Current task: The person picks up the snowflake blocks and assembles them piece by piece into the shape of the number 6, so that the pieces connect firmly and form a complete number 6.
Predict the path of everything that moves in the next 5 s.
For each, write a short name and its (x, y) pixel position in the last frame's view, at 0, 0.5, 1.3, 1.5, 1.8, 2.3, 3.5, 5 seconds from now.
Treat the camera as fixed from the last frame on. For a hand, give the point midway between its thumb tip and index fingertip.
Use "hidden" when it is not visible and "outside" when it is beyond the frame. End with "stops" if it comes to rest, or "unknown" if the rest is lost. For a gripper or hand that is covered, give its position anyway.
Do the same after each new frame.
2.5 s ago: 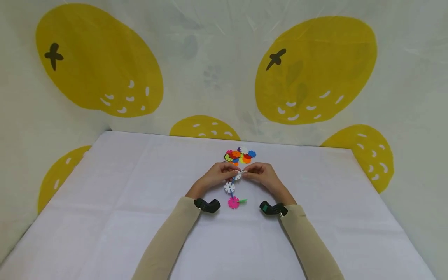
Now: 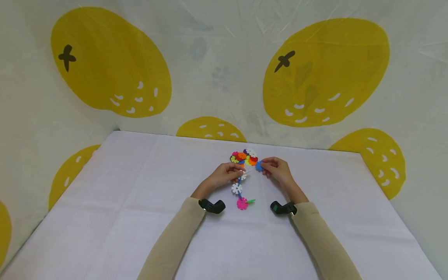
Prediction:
chain of linked snowflake blocks: (237, 188) (238, 187) (237, 188) (237, 190) (237, 189) (238, 192) (236, 200) (236, 201)
blue snowflake block: (259, 166) (257, 169) (254, 172) (253, 172) (253, 171) (251, 172) (246, 176) (245, 176)
white snowflake block: (251, 152) (251, 152) (251, 152) (251, 152) (251, 152) (251, 152) (251, 152) (254, 162)
right hand: (267, 162) (264, 165) (261, 168) (260, 169) (260, 170) (258, 168) (263, 159) (262, 159)

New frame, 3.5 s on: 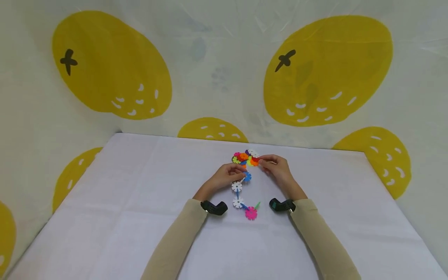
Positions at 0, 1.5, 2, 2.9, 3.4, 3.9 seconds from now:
white snowflake block: (253, 153) (256, 162) (255, 170) (254, 177) (252, 176) (250, 174)
right hand: (265, 159) (264, 160) (262, 167) (260, 178) (259, 178) (258, 175)

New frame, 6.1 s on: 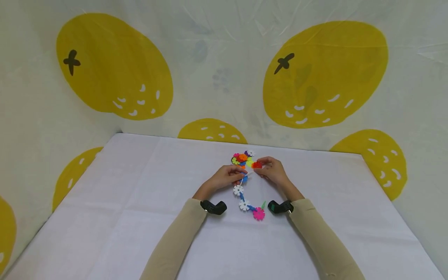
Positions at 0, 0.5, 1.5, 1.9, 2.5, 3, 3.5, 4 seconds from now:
chain of linked snowflake blocks: (244, 205) (244, 204) (243, 205) (243, 205) (235, 201) stops
blue snowflake block: (244, 179) (244, 179) (244, 180) (242, 180) (236, 187) stops
white snowflake block: (249, 173) (248, 173) (248, 174) (246, 174) (242, 181) stops
red snowflake block: (257, 165) (259, 171) (254, 175) (252, 174) (247, 178) stops

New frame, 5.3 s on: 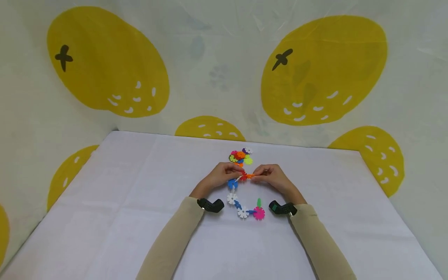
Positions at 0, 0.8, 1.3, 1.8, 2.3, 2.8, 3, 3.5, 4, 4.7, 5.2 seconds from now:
neon yellow snowflake block: (248, 161) (248, 161) (248, 161) (248, 161) (248, 161) (248, 161) (249, 163) (253, 169) (254, 172) stops
right hand: (257, 178) (253, 177) (254, 176) (254, 161) (254, 161) (253, 162) (255, 163) (259, 166) (260, 168) (259, 170) (258, 171)

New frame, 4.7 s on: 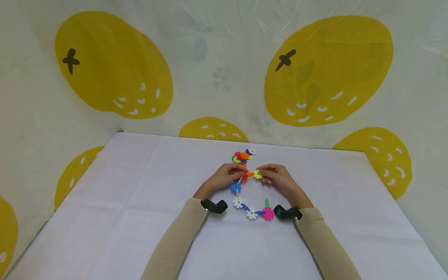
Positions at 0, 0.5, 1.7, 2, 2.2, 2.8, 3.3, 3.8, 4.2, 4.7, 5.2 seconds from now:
chain of linked snowflake blocks: (239, 202) (238, 203) (229, 200) stops
blue snowflake block: (236, 187) (235, 188) (229, 199) stops
white snowflake block: (240, 180) (239, 181) (231, 191) stops
red snowflake block: (244, 177) (244, 178) (233, 186) stops
orange snowflake block: (250, 174) (249, 175) (239, 183) stops
neon yellow snowflake block: (258, 174) (255, 175) (246, 179) stops
orange snowflake block: (244, 156) (244, 156) (244, 156) (244, 156) (244, 156) (244, 155) (245, 157) (249, 161) (252, 170) (253, 175) (253, 176)
right hand: (263, 171) (261, 172) (253, 172) (253, 166) (253, 161) (249, 155) (251, 158) (256, 161) (259, 169) (261, 176) (260, 178)

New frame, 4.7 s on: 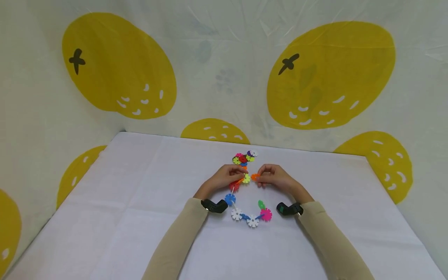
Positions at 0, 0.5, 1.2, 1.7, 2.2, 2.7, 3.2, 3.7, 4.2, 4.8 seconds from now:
orange snowflake block: (255, 177) (254, 178) (253, 180) (253, 179) (250, 179) (247, 180) stops
purple snowflake block: hidden hidden hidden hidden hidden hidden (243, 168) (246, 171) (250, 173) (253, 176)
right hand: (262, 178) (261, 180) (259, 182) (258, 182) (257, 181) (256, 174) (247, 171) (252, 172) (256, 171) (260, 173)

